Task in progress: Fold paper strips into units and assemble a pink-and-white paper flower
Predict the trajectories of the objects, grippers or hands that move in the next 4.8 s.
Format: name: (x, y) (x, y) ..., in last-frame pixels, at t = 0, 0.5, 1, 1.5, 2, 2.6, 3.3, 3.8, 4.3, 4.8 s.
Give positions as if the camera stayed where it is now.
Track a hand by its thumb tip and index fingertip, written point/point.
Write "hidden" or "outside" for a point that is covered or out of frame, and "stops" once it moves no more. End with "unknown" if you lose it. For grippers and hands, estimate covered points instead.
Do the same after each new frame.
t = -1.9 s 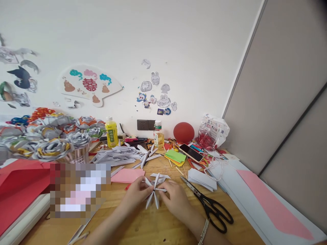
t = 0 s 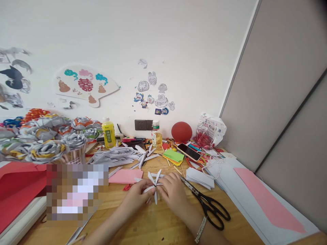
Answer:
pink-and-white paper flower: (155, 186) (152, 187) (153, 192) (150, 192) (149, 192) (151, 192) (155, 186) (155, 186) (157, 200) (155, 203)
left hand: (157, 186)/(155, 187) (157, 184)/(154, 188) (158, 188)/(155, 196) (152, 185)/(151, 190) (152, 187)/(152, 191) (155, 191)/(154, 196) (154, 188)/(156, 185) (155, 188)/(154, 186) (160, 192)/(153, 193) (156, 194)/(150, 196)
right hand: (158, 187)/(158, 185) (157, 195)/(155, 187) (159, 195)/(156, 193) (153, 194)/(152, 193) (150, 200)/(152, 190) (156, 191)/(155, 194) (159, 186)/(158, 185) (159, 186)/(158, 185) (157, 195)/(158, 191) (158, 196)/(160, 197)

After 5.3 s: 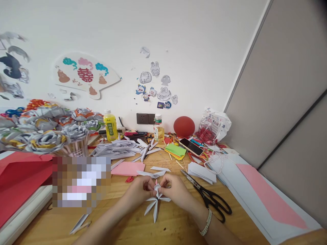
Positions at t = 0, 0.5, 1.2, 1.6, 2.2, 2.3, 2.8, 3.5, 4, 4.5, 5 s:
pink-and-white paper flower: (157, 195) (156, 196) (153, 198) (151, 198) (151, 201) (151, 201) (153, 201) (157, 187) (157, 186) (159, 183) (159, 182)
left hand: (160, 193)/(154, 191) (151, 191)/(152, 195) (159, 184)/(154, 191) (159, 183)/(151, 192) (158, 190)/(153, 196) (158, 190)/(152, 195) (160, 184)/(155, 194) (157, 181)/(156, 172) (158, 180)/(156, 178) (159, 181)/(156, 181) (158, 182)/(157, 182)
right hand: (159, 189)/(160, 189) (161, 191)/(157, 191) (156, 191)/(153, 192) (153, 195)/(153, 199) (152, 201)/(150, 196) (152, 200)/(150, 199) (155, 196)/(152, 199) (160, 183)/(158, 182) (159, 182)/(159, 179) (161, 181)/(160, 181) (160, 181)/(162, 182)

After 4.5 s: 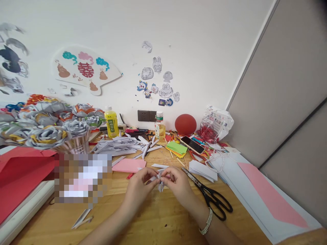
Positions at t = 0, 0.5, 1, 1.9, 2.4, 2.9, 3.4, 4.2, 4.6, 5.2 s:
pink-and-white paper flower: (160, 180) (160, 179) (161, 191) (160, 193) (160, 193) (160, 192) (158, 192) (156, 190) stops
left hand: (160, 178)/(157, 178) (159, 179)/(159, 179) (163, 185)/(156, 185) (161, 189)/(157, 188) (158, 187)/(156, 190) (160, 184)/(157, 190) (161, 182)/(156, 188) (161, 175)/(156, 184) stops
right hand: (162, 178)/(162, 178) (162, 178)/(163, 180) (160, 182)/(162, 183) (161, 189)/(161, 185) (161, 188)/(159, 186) (161, 187)/(160, 187) (159, 188)/(157, 187) (157, 186)/(154, 188) (158, 187)/(153, 191) (158, 187)/(152, 191)

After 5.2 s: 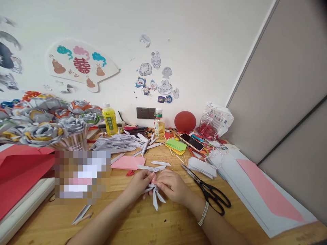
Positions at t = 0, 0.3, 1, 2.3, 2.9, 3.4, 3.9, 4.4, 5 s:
pink-and-white paper flower: (154, 188) (155, 189) (156, 191) (158, 178) (159, 176) (160, 182) stops
left hand: (159, 171)/(154, 180) (160, 172)/(155, 181) (159, 172)/(154, 181) (160, 174)/(160, 171) (159, 176)/(158, 173) (160, 179)/(158, 178) (158, 179)/(159, 179) (158, 179)/(157, 179) (158, 179)/(156, 180)
right hand: (157, 184)/(152, 188) (155, 184)/(153, 187) (158, 186)/(153, 193) (161, 176)/(156, 170) (163, 173)/(161, 172) (162, 178)/(162, 177) (161, 177)/(161, 178) (161, 178)/(162, 181) (161, 178)/(162, 181)

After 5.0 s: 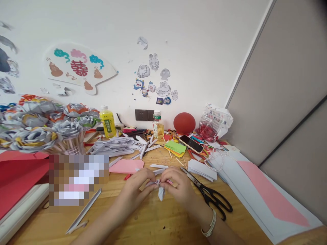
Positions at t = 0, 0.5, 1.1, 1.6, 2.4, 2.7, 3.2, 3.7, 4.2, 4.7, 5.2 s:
pink-and-white paper flower: (159, 186) (158, 192) (160, 200) (159, 199) (159, 198) (158, 198) (159, 197) (157, 192) (154, 197) (154, 194) (153, 195)
left hand: (157, 184)/(155, 185) (159, 184)/(155, 185) (162, 189)/(155, 191) (160, 188)/(155, 192) (160, 189)/(156, 189) (159, 187)/(154, 191) (160, 186)/(156, 192) (155, 183)/(157, 188) (159, 182)/(155, 190) (157, 178)/(151, 187) (156, 178)/(150, 187)
right hand: (160, 182)/(161, 186) (159, 185)/(161, 185) (158, 191)/(161, 188) (159, 187)/(159, 188) (158, 191)/(159, 187) (159, 189)/(161, 191) (159, 187)/(162, 189) (162, 185)/(158, 184) (156, 187)/(155, 192) (156, 189)/(153, 190) (156, 191)/(151, 196)

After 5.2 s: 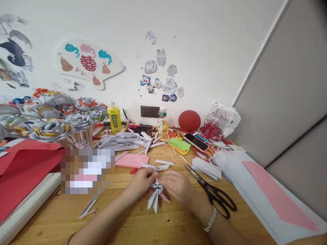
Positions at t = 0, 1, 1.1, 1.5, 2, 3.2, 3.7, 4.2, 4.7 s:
pink-and-white paper flower: (158, 189) (159, 187) (158, 187) (158, 187) (159, 187) (162, 178) (161, 175) (162, 176) (164, 184)
left hand: (161, 173)/(155, 181) (160, 171)/(155, 181) (159, 170)/(155, 180) (159, 170)/(155, 180) (160, 171)/(156, 180) (164, 173)/(162, 170) (161, 173)/(160, 171) (163, 175)/(160, 176) (167, 178)/(162, 179)
right hand: (162, 185)/(156, 189) (163, 177)/(155, 181) (162, 180)/(155, 182) (163, 178)/(155, 182) (168, 172)/(160, 179) (166, 175)/(160, 169) (168, 173)/(162, 171) (168, 176)/(166, 175) (165, 178)/(168, 177)

